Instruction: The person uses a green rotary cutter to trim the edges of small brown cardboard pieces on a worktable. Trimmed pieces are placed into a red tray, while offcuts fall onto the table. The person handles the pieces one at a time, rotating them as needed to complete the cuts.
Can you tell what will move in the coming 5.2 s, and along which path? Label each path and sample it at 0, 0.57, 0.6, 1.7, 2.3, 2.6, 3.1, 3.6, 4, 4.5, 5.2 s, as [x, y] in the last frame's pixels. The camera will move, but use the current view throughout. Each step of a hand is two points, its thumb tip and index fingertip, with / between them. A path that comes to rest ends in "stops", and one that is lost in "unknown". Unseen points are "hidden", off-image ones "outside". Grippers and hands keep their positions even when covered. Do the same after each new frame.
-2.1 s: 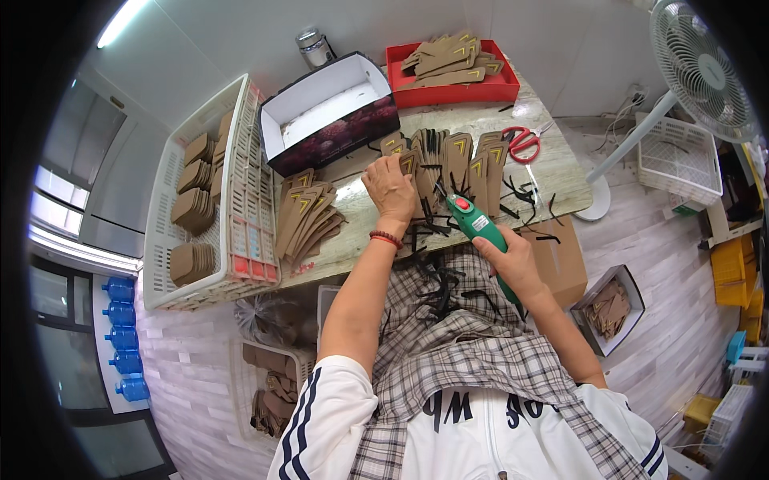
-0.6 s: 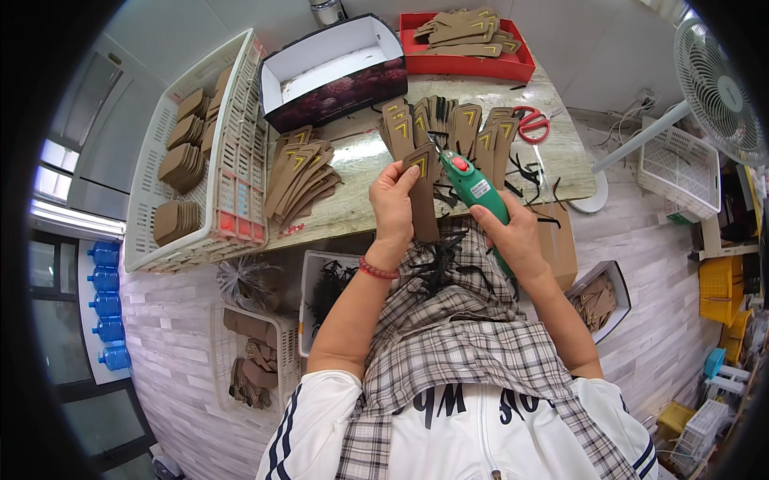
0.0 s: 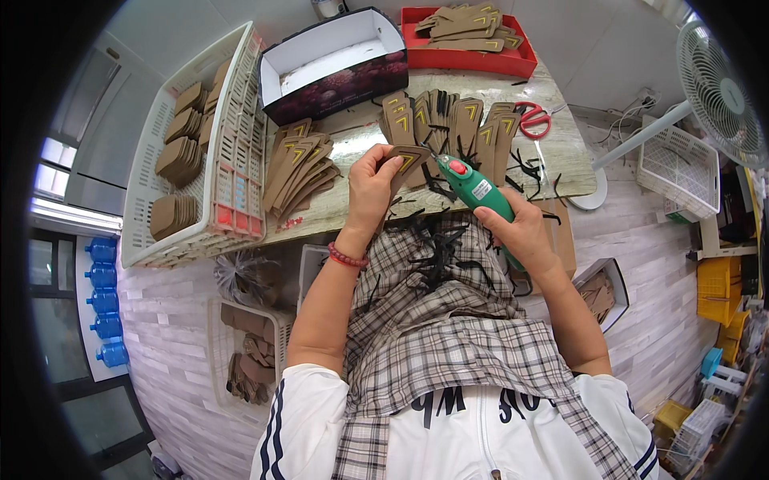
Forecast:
green electric cutter: [483, 198] [474, 204] [474, 204] [484, 201] [469, 195] [476, 193] [481, 191] [481, 195] [474, 196] [469, 190] [481, 194]
brown cardboard piece with yellow chevron: [396, 178] [387, 177] [387, 177] [301, 178] [301, 178] [301, 178] [301, 178] [301, 178] [301, 178] hidden hidden
brown cardboard piece with yellow chevron: [404, 132] [404, 132] [404, 132] [411, 154] [417, 159] [431, 166] [423, 190] [396, 184] [377, 181] [331, 162] [297, 179]
brown cardboard piece with yellow chevron: hidden hidden hidden hidden hidden hidden [397, 134] [397, 134] [397, 134] [397, 134] [407, 149]
left hand: [399, 157]/[404, 157] [391, 162]/[392, 165] [392, 163]/[392, 166] [405, 140]/[391, 122] [400, 139]/[399, 138] [416, 146]/[417, 146] [417, 160]/[422, 160] [401, 158]/[408, 158] [389, 161]/[389, 161] [340, 154]/[337, 147] [395, 134]/[386, 120]
right hand: [478, 213]/[485, 203] [472, 221]/[480, 207] [472, 221]/[480, 207] [477, 210]/[481, 206] [463, 207]/[471, 200] [466, 204]/[473, 198] [472, 202]/[477, 197] [474, 209]/[480, 200] [470, 213]/[477, 201] [463, 206]/[472, 198] [474, 203]/[480, 201]

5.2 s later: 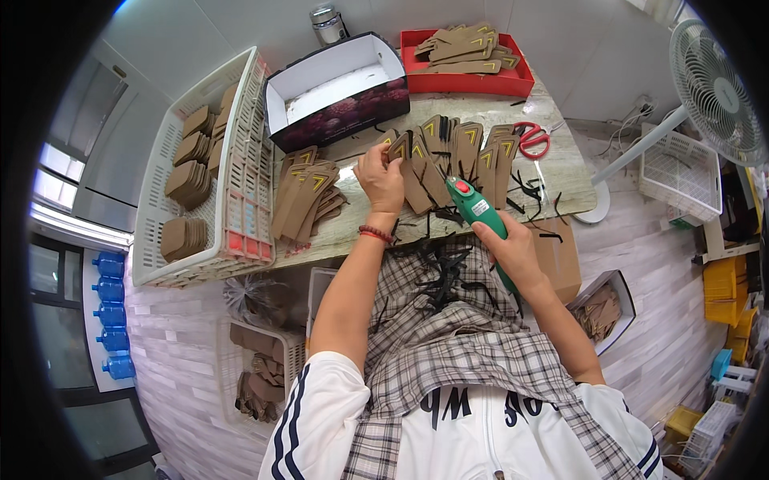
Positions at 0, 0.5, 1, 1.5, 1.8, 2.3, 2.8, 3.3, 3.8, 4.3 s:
green electric cutter: [483, 217] [472, 217] [479, 212] [482, 215] [482, 217] [473, 226] [467, 227] [479, 223] [479, 219] [468, 219]
brown cardboard piece with yellow chevron: [410, 178] [420, 186] [440, 207] [410, 217] [396, 213] [390, 206] [384, 215] [290, 203] [298, 211] [298, 211]
brown cardboard piece with yellow chevron: hidden hidden [395, 172] [395, 172] [395, 172] [395, 172] [395, 172] [395, 172] [408, 185] [417, 191]
left hand: [399, 161]/[389, 147] [402, 164]/[404, 161] [426, 183]/[430, 179] [411, 184]/[415, 183] [403, 183]/[408, 184] [397, 194]/[399, 194] [401, 202]/[402, 204] [345, 169]/[332, 153] [397, 167]/[386, 155] [397, 167]/[398, 167]
right hand: [476, 227]/[482, 224] [465, 229]/[472, 225] [469, 224]/[476, 218] [474, 228]/[479, 220] [475, 231]/[480, 222] [470, 244]/[479, 229] [465, 244]/[472, 229] [474, 235]/[478, 228] [474, 229]/[479, 226] [463, 230]/[470, 225]

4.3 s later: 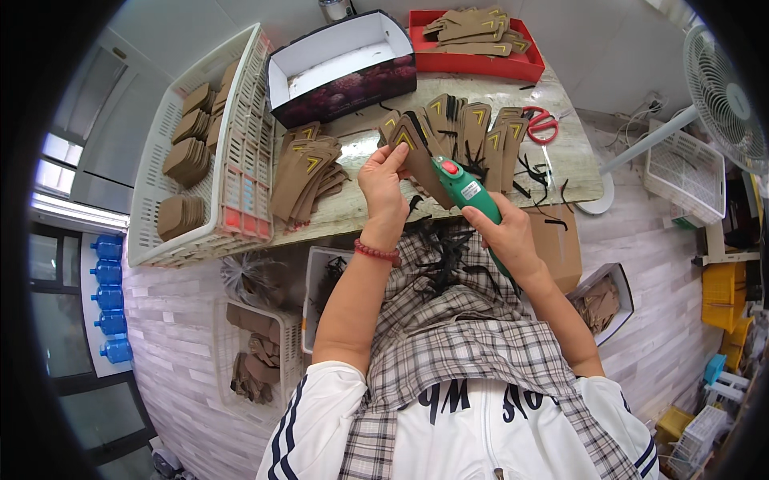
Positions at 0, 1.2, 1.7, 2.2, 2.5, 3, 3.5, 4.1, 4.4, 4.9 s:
green electric cutter: [473, 199] [483, 195] [484, 196] [487, 199] [488, 203] [489, 192] [488, 193] [497, 189] stops
brown cardboard piece with yellow chevron: [423, 166] [406, 193] [390, 176] [287, 178] [292, 167] stops
brown cardboard piece with yellow chevron: hidden [391, 142] [391, 142] [391, 142] [391, 142] [406, 145] [441, 154] [462, 173] [458, 186] [421, 180]
left hand: [401, 144]/[403, 144] [406, 161]/[412, 159] [398, 155]/[401, 157] [338, 139]/[319, 124] [394, 138]/[380, 119] [393, 127]/[391, 122] [415, 128]/[411, 125] [444, 147]/[439, 145] [445, 158]/[444, 156] [420, 151]/[422, 149]
right hand: [468, 210]/[475, 206] [477, 208]/[483, 203] [478, 211]/[487, 200] [483, 210]/[489, 206] [482, 213]/[488, 209] [481, 202]/[487, 200] [479, 202]/[486, 204] [487, 199]/[492, 198] [489, 197]/[495, 197] [491, 205]/[496, 202]

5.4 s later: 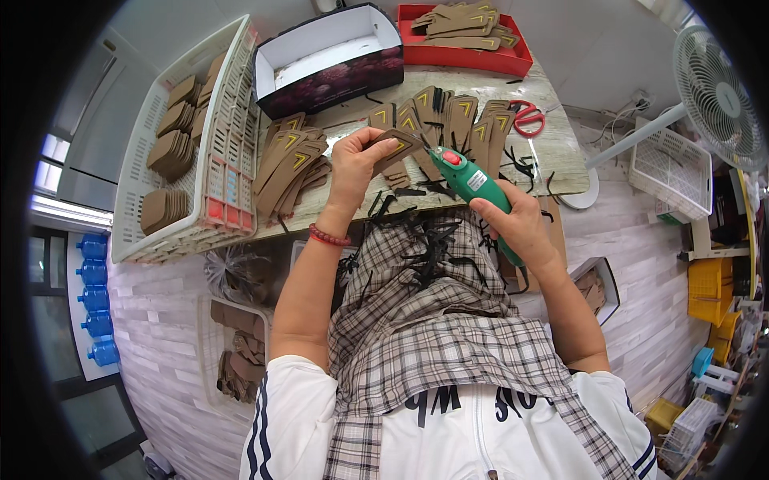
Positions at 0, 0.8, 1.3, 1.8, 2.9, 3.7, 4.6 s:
green electric cutter: [478, 190] [448, 187] [475, 195] [474, 188] [481, 181] [484, 183] [481, 190]
brown cardboard piece with yellow chevron: [387, 155] [375, 176] [288, 177] [288, 177] [288, 177] [288, 177] hidden
brown cardboard piece with yellow chevron: [382, 119] [382, 119] [382, 119] [389, 133] [449, 164] [400, 159] [265, 169]
left hand: [393, 142]/[395, 140] [379, 165]/[379, 164] [383, 126]/[369, 106] [372, 130]/[365, 117] [425, 146]/[427, 147] [397, 140]/[402, 139] [314, 138]/[297, 120]
right hand: [474, 205]/[479, 196] [448, 204]/[454, 197] [470, 205]/[474, 201] [466, 198]/[471, 197] [469, 191]/[475, 188] [477, 197]/[482, 191] [473, 199]/[478, 196]

